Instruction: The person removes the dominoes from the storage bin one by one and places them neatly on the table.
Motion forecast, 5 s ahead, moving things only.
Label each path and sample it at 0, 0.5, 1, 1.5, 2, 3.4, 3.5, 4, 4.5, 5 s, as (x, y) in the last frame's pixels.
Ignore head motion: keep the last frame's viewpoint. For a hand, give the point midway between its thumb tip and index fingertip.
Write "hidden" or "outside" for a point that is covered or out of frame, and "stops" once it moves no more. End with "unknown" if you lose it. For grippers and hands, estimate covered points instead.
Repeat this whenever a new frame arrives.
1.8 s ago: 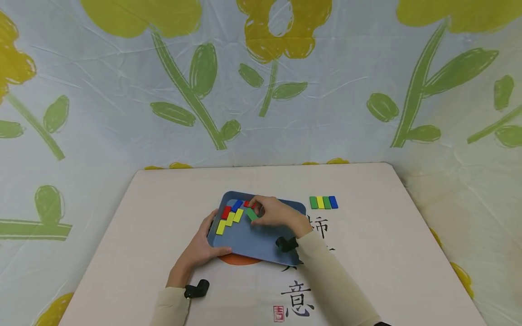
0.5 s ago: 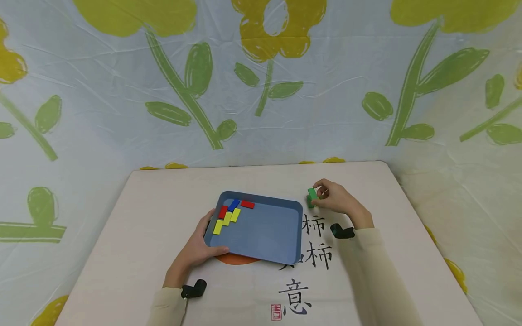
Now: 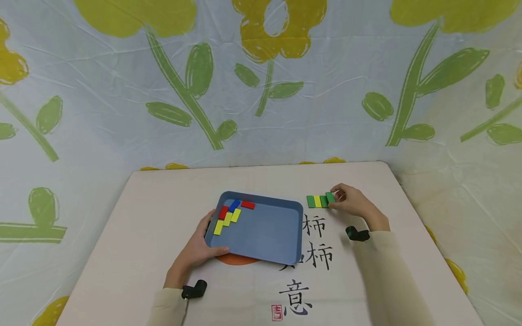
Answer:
yellow domino: (236, 215) (236, 215) (236, 215) (236, 215) (236, 215) (236, 215) (239, 215) (239, 215) (240, 216) (252, 210)
right hand: (332, 200) (339, 202) (339, 202) (329, 193) (286, 190) (238, 219) (238, 219) (237, 218) (238, 219) (252, 212)

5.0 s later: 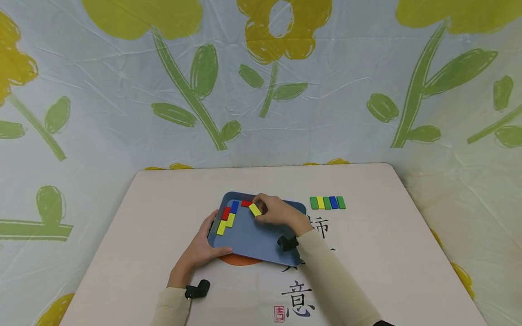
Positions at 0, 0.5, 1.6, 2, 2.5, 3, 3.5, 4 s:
yellow domino: (255, 210) (276, 207) (340, 201) (347, 201) stops
right hand: (255, 212) (276, 209) (340, 203) (348, 204) (350, 203) (346, 199) (318, 190) (280, 197)

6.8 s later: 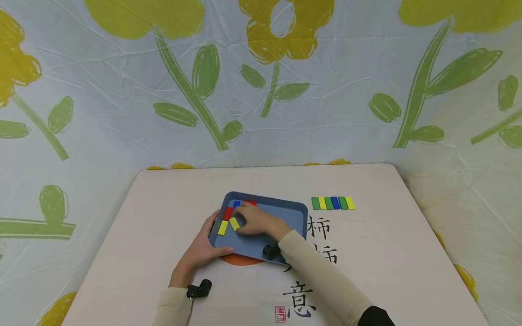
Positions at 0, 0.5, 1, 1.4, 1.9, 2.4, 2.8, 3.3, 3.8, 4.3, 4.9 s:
yellow domino: (235, 224) (234, 224) (239, 221) (255, 209) (300, 203) (340, 201) (357, 201) stops
right hand: (234, 226) (234, 227) (239, 223) (257, 212) (300, 205) (342, 203) (359, 203) (361, 203) (349, 198) (309, 201) (255, 220)

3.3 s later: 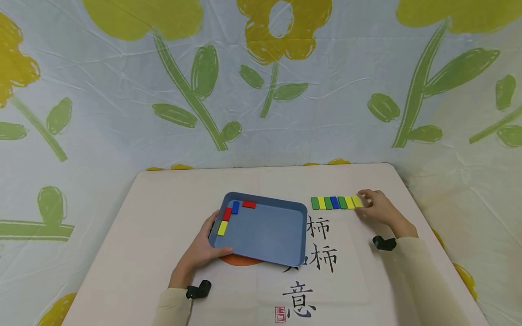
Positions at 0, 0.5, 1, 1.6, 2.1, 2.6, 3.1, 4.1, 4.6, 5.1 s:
yellow domino: (223, 228) (223, 228) (223, 228) (223, 228) (223, 228) (223, 228) (227, 227) (230, 226) (244, 217) (270, 205)
right hand: (360, 203) (348, 198) (308, 201) (254, 220) (234, 231) (228, 232) (227, 230) (228, 229) (242, 220) (270, 207)

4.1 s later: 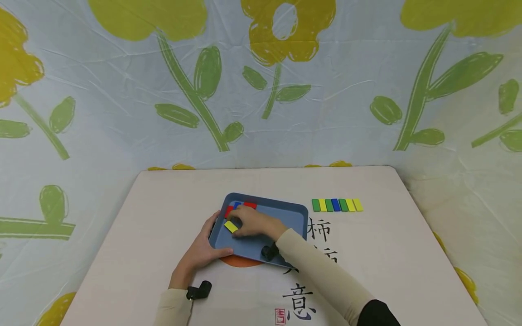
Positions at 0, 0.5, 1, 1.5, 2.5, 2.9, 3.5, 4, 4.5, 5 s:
yellow domino: (231, 226) (245, 217) (272, 206) (312, 199) (359, 201) (365, 204) stops
right hand: (229, 229) (243, 221) (271, 208) (313, 201) (359, 203) (366, 206) (367, 206) (359, 199) (313, 193) (268, 205)

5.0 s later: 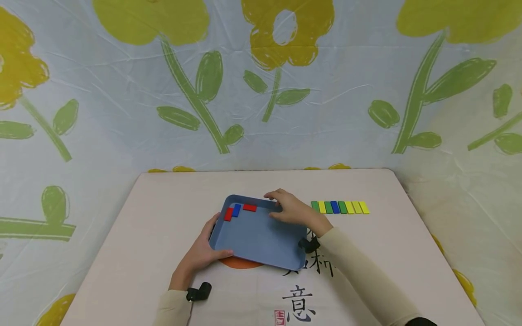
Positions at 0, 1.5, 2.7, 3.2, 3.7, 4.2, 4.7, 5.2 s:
red domino: (250, 207) (247, 216) (249, 216) (264, 210) (294, 208) (338, 210) (369, 208) (372, 206)
right hand: (268, 207) (247, 217) (250, 218) (264, 213) (295, 210) (341, 211) (370, 210) (374, 208)

